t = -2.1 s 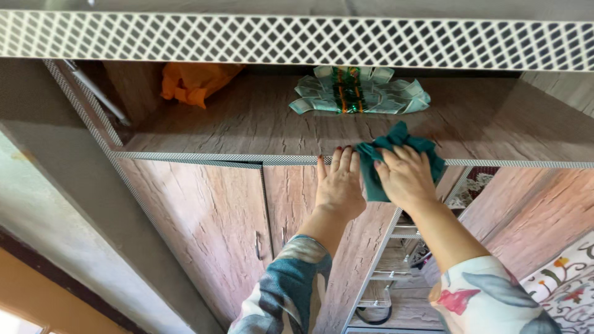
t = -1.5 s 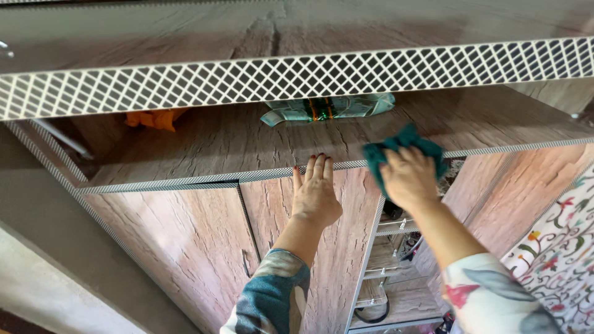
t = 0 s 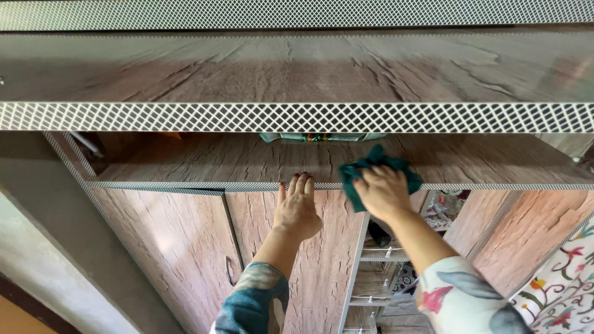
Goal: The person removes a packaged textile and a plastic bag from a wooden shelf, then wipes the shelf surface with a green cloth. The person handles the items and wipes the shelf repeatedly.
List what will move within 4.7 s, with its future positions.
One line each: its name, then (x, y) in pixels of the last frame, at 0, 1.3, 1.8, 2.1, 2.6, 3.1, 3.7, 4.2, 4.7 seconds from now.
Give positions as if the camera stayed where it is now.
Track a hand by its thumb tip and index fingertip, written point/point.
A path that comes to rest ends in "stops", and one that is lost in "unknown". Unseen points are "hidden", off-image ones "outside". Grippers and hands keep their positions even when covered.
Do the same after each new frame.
dark green cloth: (379, 176) (506, 177) (438, 180) (530, 180) (429, 178) (545, 173) (487, 177) (403, 176) (471, 175)
left hand: (308, 213)/(307, 176) (377, 215)/(372, 174) (372, 212)/(369, 176) (372, 214)/(368, 176) (374, 216)/(368, 176) (374, 215)/(369, 176) (374, 215)/(370, 176) (372, 214)/(369, 177) (307, 212)/(311, 176)
right hand: (358, 181)/(365, 175) (479, 173)/(487, 166) (419, 185)/(422, 175) (503, 174)/(510, 169) (410, 181)/(411, 172) (511, 167)/(519, 159) (466, 181)/(471, 170) (387, 176)/(389, 168) (444, 173)/(450, 163)

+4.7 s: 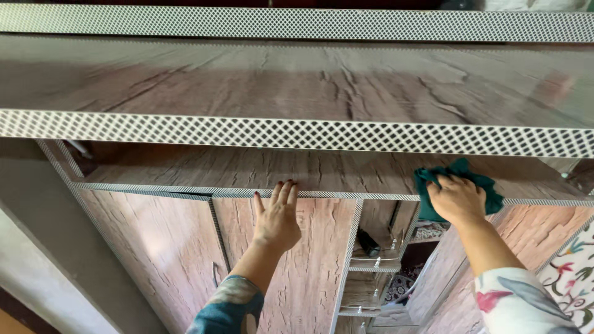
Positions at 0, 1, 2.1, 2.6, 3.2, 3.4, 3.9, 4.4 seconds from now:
dark green cloth: (457, 187) (281, 178) (189, 190) (137, 171) (243, 175) (210, 169) (220, 188) (166, 186)
left hand: (289, 220)/(294, 183) (168, 225)/(171, 183) (96, 226)/(103, 183) (95, 220)/(79, 182) (110, 224)/(104, 181) (112, 229)/(105, 184) (108, 223)/(104, 184) (110, 221)/(104, 186)
right hand: (430, 184)/(437, 174) (257, 177)/(267, 166) (168, 195)/(180, 181) (115, 178)/(124, 167) (220, 174)/(234, 160) (182, 172)/(202, 160) (196, 191)/(212, 177) (142, 195)/(151, 182)

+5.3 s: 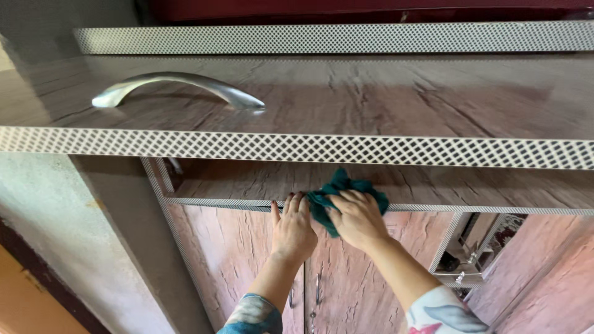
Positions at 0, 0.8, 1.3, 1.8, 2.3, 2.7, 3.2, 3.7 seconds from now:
dark green cloth: (345, 199) (428, 207) (453, 196) (550, 202) (546, 203) (514, 196) outside (501, 201)
left hand: (305, 221)/(303, 196) (363, 233)/(352, 195) (424, 233)/(412, 195) (446, 234)/(425, 194) (446, 229)/(422, 193) (450, 229)/(424, 194) (451, 229)/(428, 192) (464, 227)/(452, 193)
right hand: (331, 209)/(332, 196) (414, 209)/(412, 198) (436, 198)/(436, 187) (523, 196)/(525, 186) (527, 203)/(526, 191) (489, 203)/(491, 191) (575, 200)/(575, 188) (478, 215)/(479, 193)

